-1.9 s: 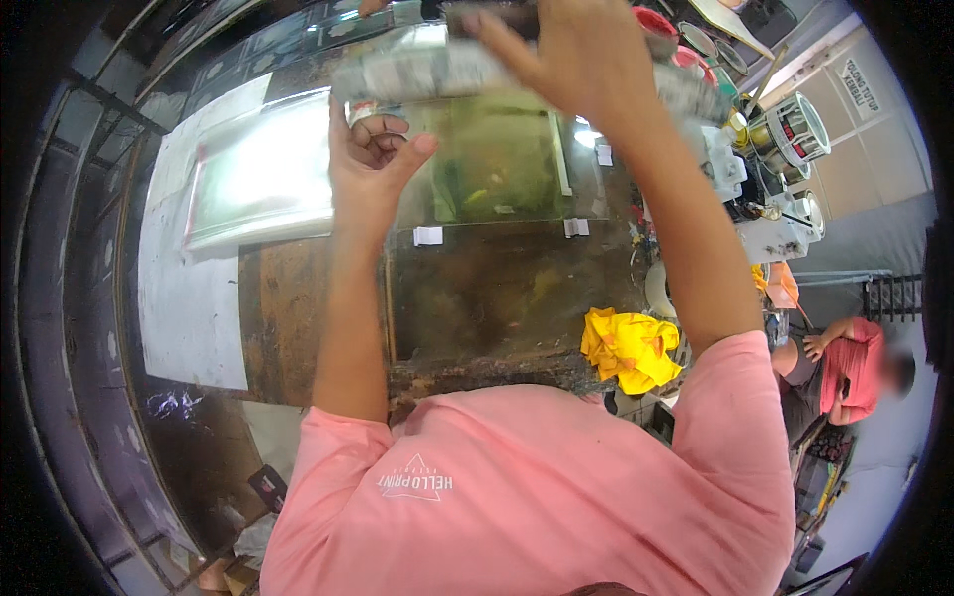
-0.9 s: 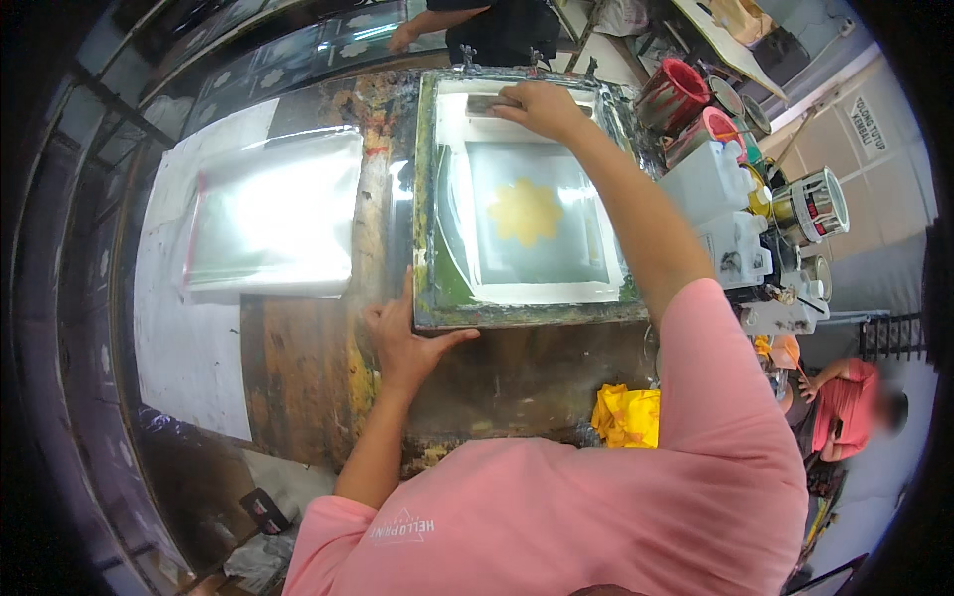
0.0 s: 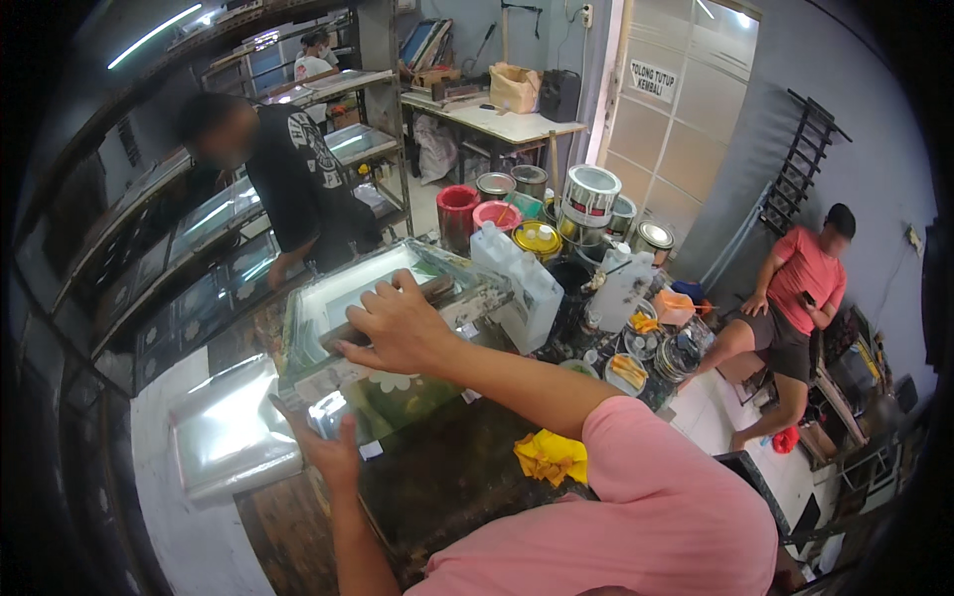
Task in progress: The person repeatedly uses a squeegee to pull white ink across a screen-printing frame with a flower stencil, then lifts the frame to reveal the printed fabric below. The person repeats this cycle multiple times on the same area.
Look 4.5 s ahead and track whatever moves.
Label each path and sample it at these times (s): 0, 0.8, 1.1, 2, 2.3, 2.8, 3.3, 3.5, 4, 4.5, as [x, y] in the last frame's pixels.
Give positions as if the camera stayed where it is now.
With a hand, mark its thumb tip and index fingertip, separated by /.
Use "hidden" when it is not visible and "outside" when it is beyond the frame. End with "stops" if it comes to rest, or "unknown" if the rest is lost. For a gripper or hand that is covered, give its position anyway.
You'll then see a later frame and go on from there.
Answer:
screen-printing frame with flower stencil: [391, 316] [350, 255] [350, 252] [362, 267] [367, 249] [357, 261] [339, 273] [340, 276] [351, 273] [395, 351]
wooden squeegee: [388, 313] [330, 220] [333, 224] [346, 241] [338, 230] hidden hidden hidden hidden [432, 407]
clear plastic sheet: [410, 390] [320, 365] [266, 379] [226, 346] [226, 346] hidden hidden hidden hidden hidden
clear plastic sheet: hidden hidden hidden [233, 430] [233, 427] [382, 366] [388, 371] [390, 371] [389, 378] hidden
left hand: [348, 415]/[293, 396] [282, 406]/[260, 392] [238, 414]/[214, 399] [276, 447]/[268, 447] [268, 425]/[268, 429] [468, 421]/[422, 380] [502, 419]/[455, 376] [503, 420]/[458, 378] [434, 389]/[384, 370] [402, 457]/[342, 436]
right hand: [348, 347]/[367, 321] [300, 241]/[340, 223] [302, 241]/[340, 221] [315, 262]/[347, 234] [308, 254]/[340, 230] [297, 254]/[340, 240] [293, 233]/[330, 216] [295, 238]/[335, 225] [304, 262]/[340, 235] [413, 425]/[419, 409]

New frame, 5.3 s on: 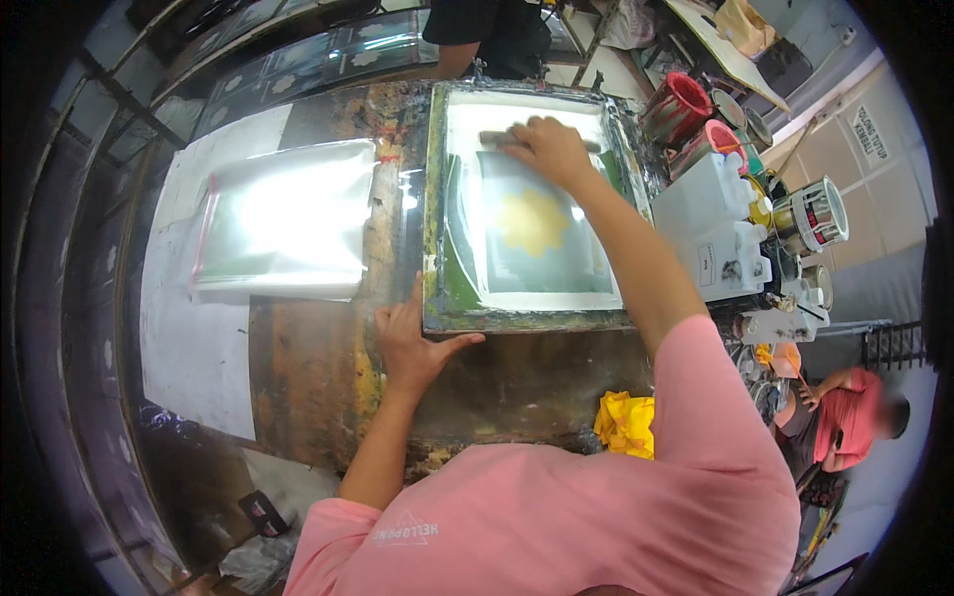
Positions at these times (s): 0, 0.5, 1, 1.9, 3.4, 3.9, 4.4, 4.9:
screen-printing frame with flower stencil: [534, 209] [539, 197] [557, 129] [568, 78] [562, 85] [564, 81] [585, 90] [540, 199]
wooden squeegee: [540, 142] [567, 287] [609, 97] [611, 46] hidden hidden hidden [566, 270]
clear plastic sheet: hidden hidden [525, 230] [320, 184] hidden hidden hidden hidden
left hand: [481, 340]/[417, 274] [484, 318]/[423, 260] [492, 318]/[428, 265] [278, 208]/[248, 197] [603, 344]/[579, 265] [605, 346]/[585, 269] [598, 338]/[576, 273] [487, 315]/[430, 254]
right hand: [503, 151]/[516, 139] [531, 299]/[549, 273] [563, 97]/[604, 94] [568, 37]/[609, 49] [551, 21]/[591, 43] [552, 20]/[591, 37] [545, 36]/[599, 46] [534, 283]/[548, 264]

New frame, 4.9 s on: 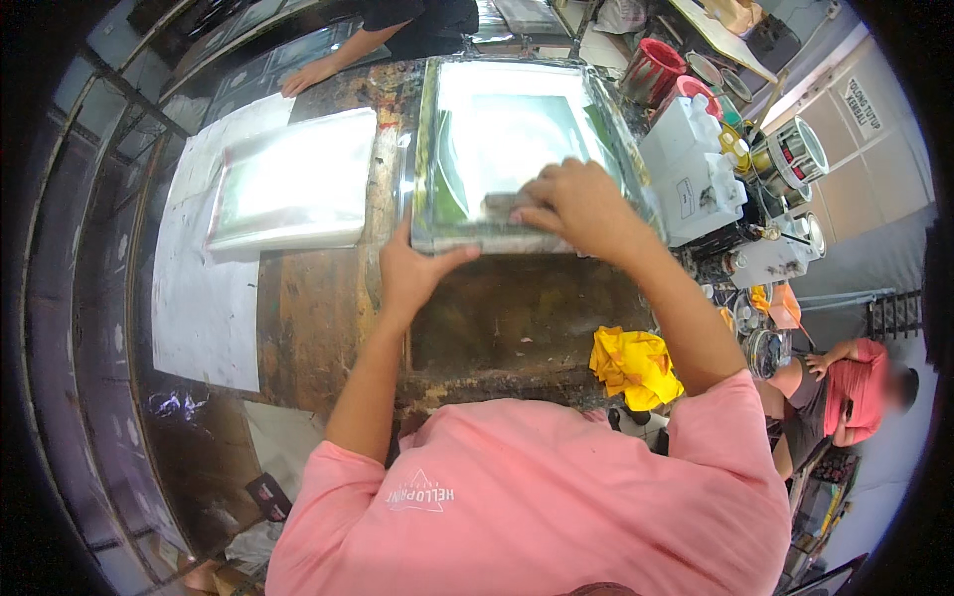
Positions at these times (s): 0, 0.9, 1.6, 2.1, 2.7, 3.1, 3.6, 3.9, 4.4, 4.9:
screen-printing frame with flower stencil: [525, 149] [523, 167] [532, 121] [539, 33] [539, 27] [544, 30] [545, 42] [546, 50] [530, 49] [530, 42]
wooden squeegee: [549, 203] [520, 96] [567, 142] outside outside outside [556, 1] hidden hidden hidden
clear plastic sheet: hidden hidden [515, 205] [521, 160] [332, 136] [284, 37] [284, 37] [284, 37] hidden hidden
clear plastic sheet: hidden hidden hidden hidden hidden [290, 187] [339, 172] [499, 166] [512, 180] [511, 186]
left hand: [478, 248]/[426, 199] [475, 284]/[414, 222] [459, 199]/[390, 157] [478, 225]/[430, 187] [283, 172]/[264, 150] [339, 217]/[315, 200] [418, 203]/[400, 183] [559, 272]/[528, 203] [590, 286]/[562, 219] [589, 283]/[564, 222]
right hand: [519, 213]/[533, 200] [485, 104]/[495, 93] [512, 150]/[540, 132] outside outside outside [506, 2]/outside outside/[543, 9] outside outside

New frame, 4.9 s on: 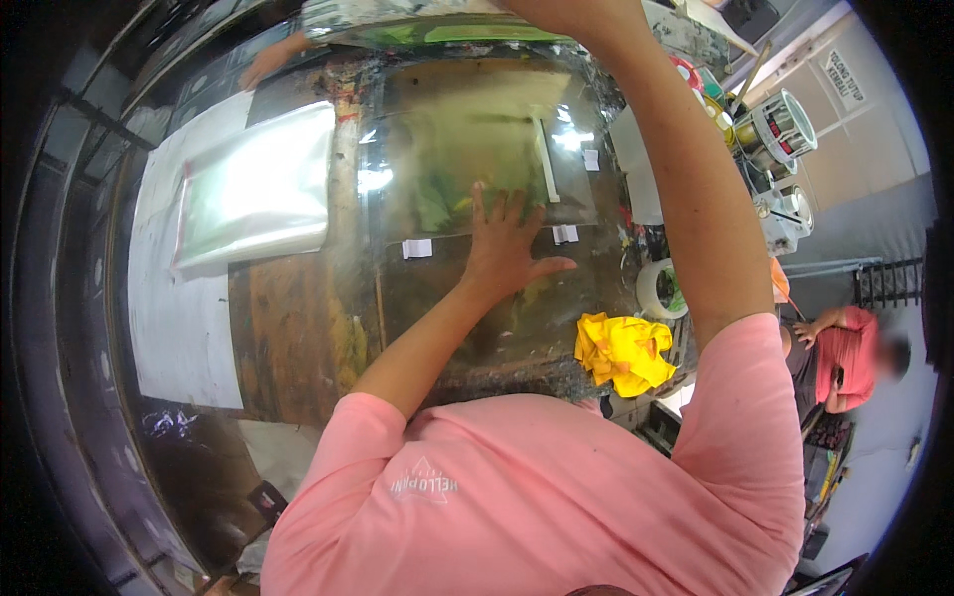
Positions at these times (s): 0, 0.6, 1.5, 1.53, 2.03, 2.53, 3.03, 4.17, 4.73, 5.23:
screen-printing frame with flower stencil: [492, 18] [494, 132] [494, 151] [494, 151] [495, 126] [506, 51] [510, 9] [503, 10] [504, 23] [476, 32]
wooden squeegee: hidden [522, 194] [490, 85] [493, 91] [529, 200] [540, 13] outside outside hidden hidden
clear plastic sheet: [480, 171] hidden hidden hidden hidden [476, 145] [372, 107] [221, 55] [221, 55] hidden
clear plastic sheet: hidden hidden hidden hidden hidden hidden hidden [255, 185] [481, 154] [477, 166]
left hand: [569, 268]/[539, 206] [446, 252]/[389, 204] [449, 285]/[384, 225] [449, 283]/[384, 224] [435, 236]/[380, 196] [466, 254]/[408, 212] [302, 175]/[281, 154] [326, 183]/[319, 190] [542, 262]/[507, 188] [590, 281]/[558, 204]
right hand: outside [484, 207]/[503, 196] [455, 96]/[469, 89] [458, 105]/[471, 96] [487, 215]/[510, 191] [468, 11]/[511, 11] outside outside outside outside

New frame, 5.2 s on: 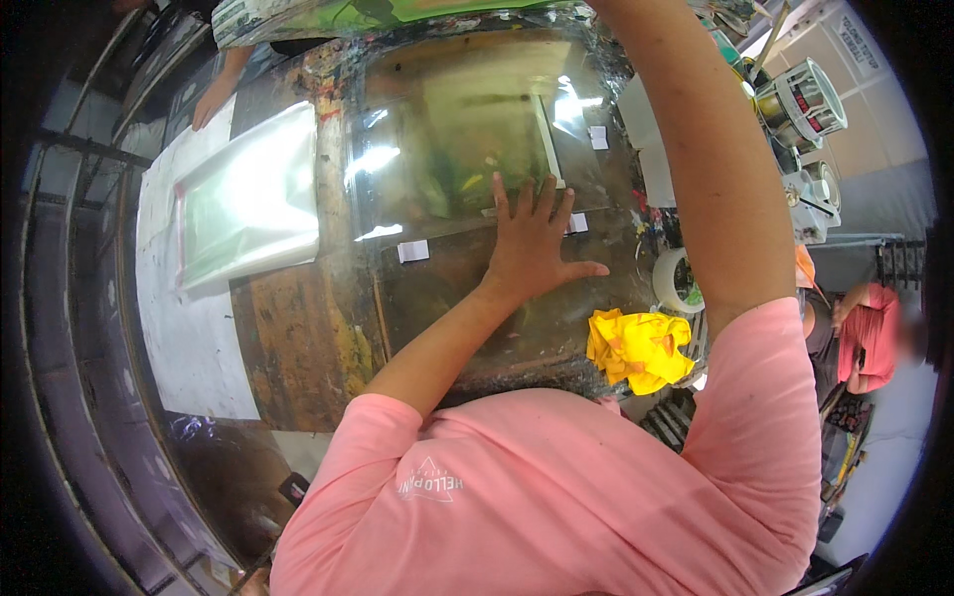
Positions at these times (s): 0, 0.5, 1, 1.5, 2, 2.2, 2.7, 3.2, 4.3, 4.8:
screen-printing frame with flower stencil: [447, 9] [460, 2] [482, 114] [481, 127] [481, 127] [481, 127] [485, 99] outside outside [485, 7]
wooden squeegee: hidden hidden [515, 163] [503, 145] [485, 69] [509, 146] [533, 140] outside outside outside
clear plastic sheet: [470, 156] [470, 164] hidden hidden hidden hidden [476, 222] [477, 147] [206, 162] [206, 162]
left hand: [602, 273]/[565, 188] [601, 269]/[565, 191] [435, 234]/[369, 186] [450, 279]/[392, 234] [452, 275]/[375, 217] [451, 270]/[377, 216] [411, 209]/[342, 173] [443, 233]/[385, 195] [306, 229]/[278, 213] [272, 217]/[271, 222]
right hand: outside outside [470, 177]/[491, 146] [468, 171]/[474, 143] [455, 86]/[460, 67] [475, 168]/[489, 145] [471, 153]/[496, 122] outside outside outside

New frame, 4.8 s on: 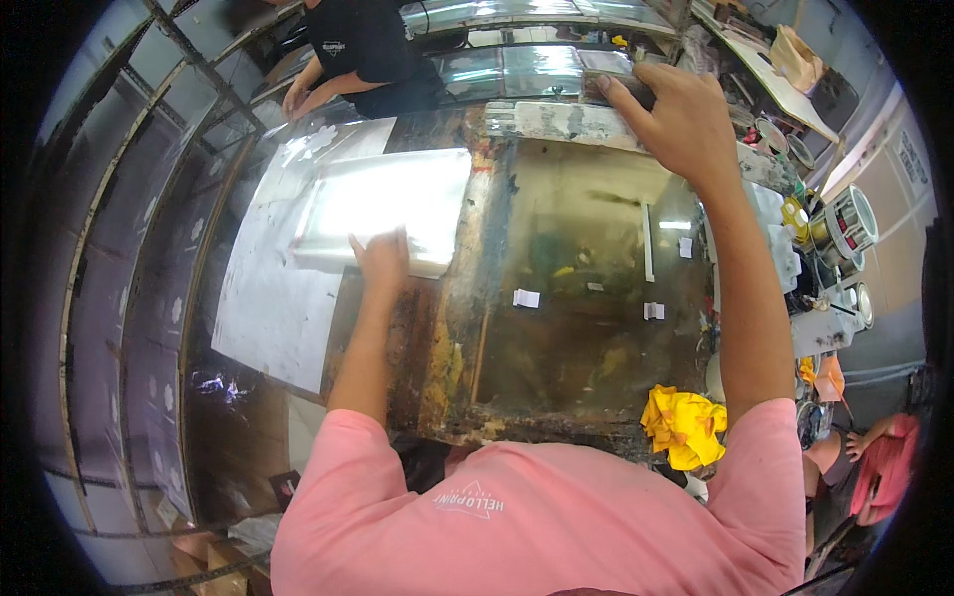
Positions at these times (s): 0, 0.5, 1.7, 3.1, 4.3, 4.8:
screen-printing frame with flower stencil: [634, 127] [634, 123] [630, 145] [605, 219] [621, 100] [605, 99]
wooden squeegee: [644, 92] [652, 88] [650, 112] [614, 198] [643, 68] [632, 71]
clear plastic sheet: [383, 209] [575, 215] [599, 238] hidden [594, 211] [453, 166]
left hand: [406, 231]/[400, 236] [587, 298]/[572, 258] [558, 216]/[518, 179] [551, 329]/[502, 264] [539, 213]/[514, 186] [383, 202]/[366, 185]
right hand: [607, 87]/[645, 89] [604, 77]/[642, 89] [605, 107]/[637, 92] [588, 207]/[599, 195] [603, 69]/[631, 63] [606, 65]/[633, 63]

